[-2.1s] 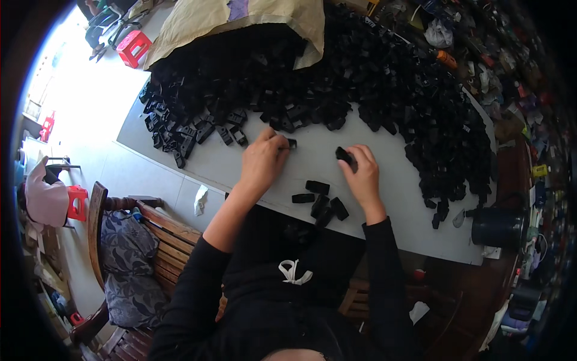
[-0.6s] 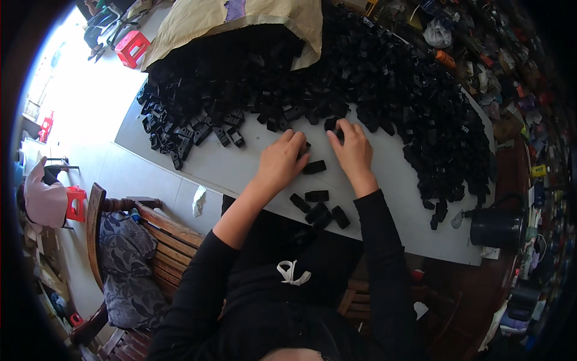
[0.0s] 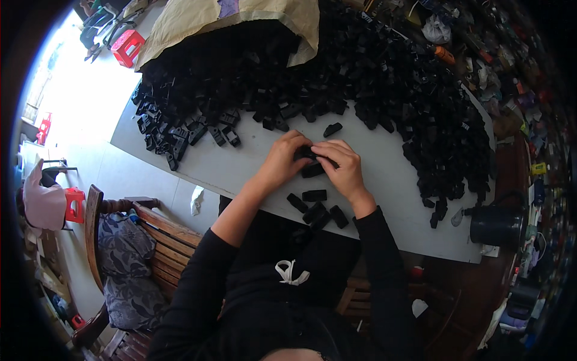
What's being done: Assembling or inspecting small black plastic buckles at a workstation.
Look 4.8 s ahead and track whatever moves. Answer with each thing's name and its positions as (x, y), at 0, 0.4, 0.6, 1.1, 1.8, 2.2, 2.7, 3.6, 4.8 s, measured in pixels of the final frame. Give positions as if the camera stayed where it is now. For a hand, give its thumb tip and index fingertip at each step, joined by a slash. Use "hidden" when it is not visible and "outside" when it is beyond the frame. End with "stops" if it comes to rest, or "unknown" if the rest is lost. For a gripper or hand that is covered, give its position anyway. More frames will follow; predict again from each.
black plastic buckle: (305, 153) (306, 154) (307, 154) (315, 164) (315, 164) (315, 164) (315, 164) hidden hidden
black plastic buckle: (314, 195) (314, 195) (314, 195) (314, 195) (314, 195) (314, 195) (314, 195) (314, 207) hidden
black plastic buckle: hidden hidden hidden hidden (317, 134) (319, 140) (324, 145) hidden (323, 172)
black buckle lever: hidden hidden hidden hidden (336, 124) (350, 114) (342, 132) (343, 135) (364, 173)
left hand: (307, 161)/(310, 144) (306, 165)/(310, 148) (306, 164)/(311, 148) (296, 113)/(298, 95) (315, 139)/(315, 127) (315, 141)/(316, 132) (323, 151)/(317, 134) (306, 191)/(310, 173) (316, 169)/(324, 156)
right hand: (319, 156)/(316, 146) (319, 160)/(314, 150) (319, 161)/(315, 150) (323, 156)/(316, 144) (331, 129)/(340, 115) (346, 117)/(354, 109) (336, 144)/(338, 130) (313, 202)/(311, 179) (367, 176)/(369, 162)

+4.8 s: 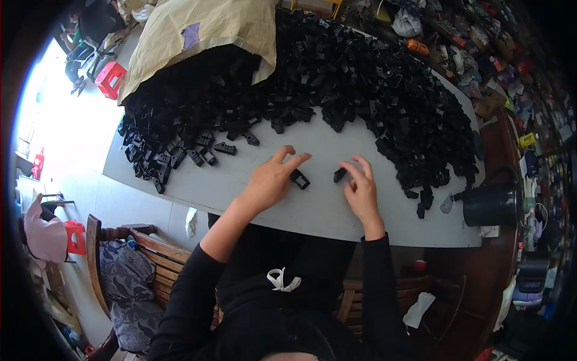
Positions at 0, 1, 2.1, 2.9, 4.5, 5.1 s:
black plastic buckle: (299, 179) (299, 183) (309, 186) (292, 214) (292, 214) hidden
black plastic buckle: hidden hidden hidden (284, 204) (270, 195) (296, 223)
left hand: (293, 178)/(299, 163) (294, 170)/(297, 149) (307, 191)/(307, 175) (281, 212)/(278, 205) (274, 204)/(276, 173) (257, 179)/(256, 157)
right hand: (346, 178)/(345, 163) (305, 196)/(302, 184) (316, 187)/(316, 178) (325, 192)/(316, 177) (283, 199)/(280, 191) (285, 179)/(291, 177)

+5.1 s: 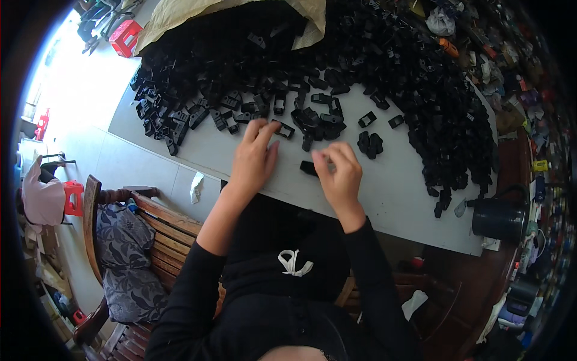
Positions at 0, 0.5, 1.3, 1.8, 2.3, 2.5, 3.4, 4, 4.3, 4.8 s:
black plastic buckle: (283, 130) (292, 159) (292, 161) (291, 192) stops
black plastic buckle: hidden hidden hidden (304, 115) (286, 138) (297, 147) (301, 163) (306, 177) stops
black buckle lever: hidden (338, 132) (338, 132) (335, 134) (331, 137) (340, 148) hidden hidden hidden hidden
black plastic buckle: hidden hidden hidden hidden (305, 129) (305, 129) (305, 129) (308, 136) (310, 139) (305, 152)
black buckle lever: hidden hidden hidden hidden hidden hidden (322, 126) (319, 119) (318, 123) (327, 164)
left hand: (282, 150)/(284, 127) (283, 167)/(286, 152) (288, 175)/(295, 158) (306, 131)/(305, 116) (292, 144)/(280, 140) (299, 157)/(293, 147) (298, 171)/(302, 155) (301, 140)/(305, 131) (303, 137)/(307, 128) (300, 159)/(306, 144)
right hand: (313, 155)/(318, 153) (313, 170)/(317, 161) (306, 169)/(301, 160) (336, 145)/(337, 128) (328, 139)/(333, 125) (335, 154)/(343, 134) (315, 172)/(310, 160) (319, 124)/(322, 122) (322, 128)/(325, 123) (317, 157)/(316, 147)

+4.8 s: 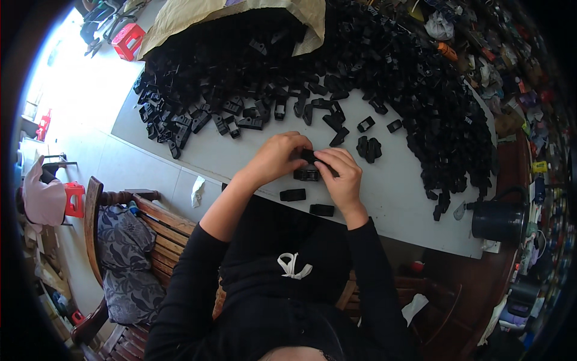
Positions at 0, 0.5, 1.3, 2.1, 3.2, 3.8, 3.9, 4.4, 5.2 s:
black plastic buckle: (307, 156) (317, 178) stops
black buckle lever: (339, 137) (340, 134) (335, 126) hidden hidden hidden hidden hidden hidden
black plastic buckle: hidden hidden hidden hidden (302, 135) (304, 140) (305, 144) (305, 167) (305, 167)
black buckle lever: hidden hidden hidden hidden hidden hidden hidden (318, 110) (326, 136)
left hand: (302, 163)/(308, 148) (333, 150)/(328, 139) (297, 158)/(299, 151) (296, 138)/(305, 125) (300, 144)/(305, 130) (302, 148)/(306, 132) (302, 151)/(305, 136) (251, 133)/(252, 119) (306, 144)/(305, 136)
right hand: (318, 161)/(318, 151) (348, 138)/(346, 130) (336, 127)/(340, 118) (316, 165)/(311, 151) (314, 140)/(308, 132) (320, 154)/(308, 135) (321, 160)/(307, 141) (324, 109)/(318, 100) (326, 138)/(327, 126)

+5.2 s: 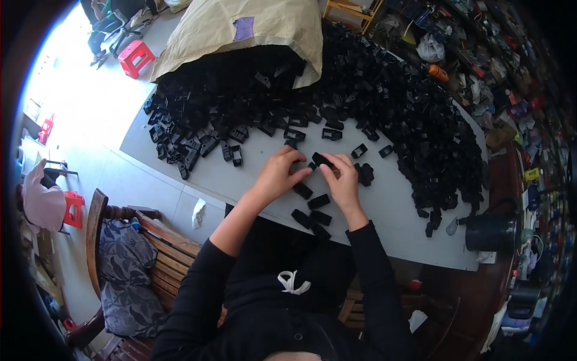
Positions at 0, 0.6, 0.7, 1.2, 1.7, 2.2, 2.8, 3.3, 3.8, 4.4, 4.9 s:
black plastic buckle: (299, 169) (307, 173) (308, 175) (311, 183) (301, 184) hidden hidden hidden hidden hidden hidden
black buckle lever: (323, 162) (326, 183) (326, 186) hidden hidden hidden hidden hidden hidden hidden hidden
black plastic buckle: hidden hidden hidden (301, 152) (301, 152) (301, 152) (307, 165) (312, 175) (308, 190) (310, 205) (317, 214)
black buckle lever: hidden hidden hidden hidden hidden (356, 173) (345, 187) (331, 179) (345, 174) hidden hidden
black plastic buckle: hidden hidden hidden hidden hidden (303, 163) (307, 165) (316, 174) (326, 184) stops
left hand: (304, 170)/(303, 162) (310, 184)/(308, 165) (309, 186)/(306, 168) (308, 195)/(305, 178) (305, 195)/(306, 179) (300, 246)/(299, 233) (299, 167)/(309, 155) (319, 176)/(314, 168) (308, 182)/(302, 183) (304, 214)/(309, 200) (303, 217)/(308, 205)
right hand: (323, 164)/(323, 153) (320, 180)/(319, 171) (321, 183)/(319, 173) (321, 189)/(320, 181) (315, 196)/(310, 184) (337, 202)/(337, 193) (342, 188)/(348, 177) (322, 183)/(333, 179) (344, 177)/(347, 175) (322, 213)/(320, 204) (328, 218)/(325, 205)

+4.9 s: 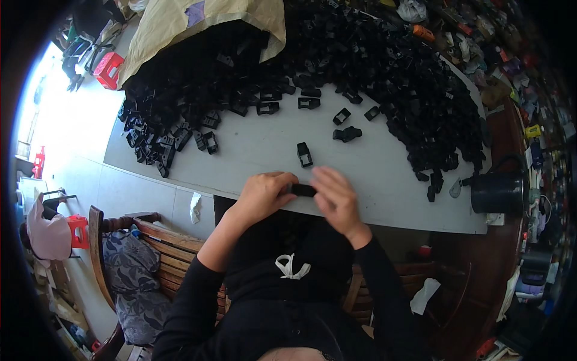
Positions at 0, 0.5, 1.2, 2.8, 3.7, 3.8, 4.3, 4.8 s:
black plastic buckle: (303, 190) (307, 205) (307, 205) (307, 205) (307, 205) (307, 205) (307, 205) hidden
black plastic buckle: (305, 155) (305, 162) (307, 182) (304, 197) (304, 197) (304, 197) (304, 197) hidden
black plastic buckle: hidden hidden hidden hidden (306, 156) (309, 156) (305, 173) (312, 196)
black buckle lever: hidden hidden hidden (348, 162) (330, 182) (332, 181) hidden hidden
left hand: (291, 196)/(294, 182) (296, 169)/(304, 155) (299, 190)/(303, 175) (305, 173)/(307, 157) (303, 165)/(306, 157) (304, 166)/(304, 158) (308, 183)/(310, 162) (309, 169)/(311, 154)
right hand: (318, 194)/(312, 180) (424, 140)/(431, 133) (378, 146)/(385, 129) (347, 164)/(347, 151) (332, 191)/(337, 185) (332, 189)/(336, 180) (318, 181)/(311, 170) (333, 157)/(336, 148)

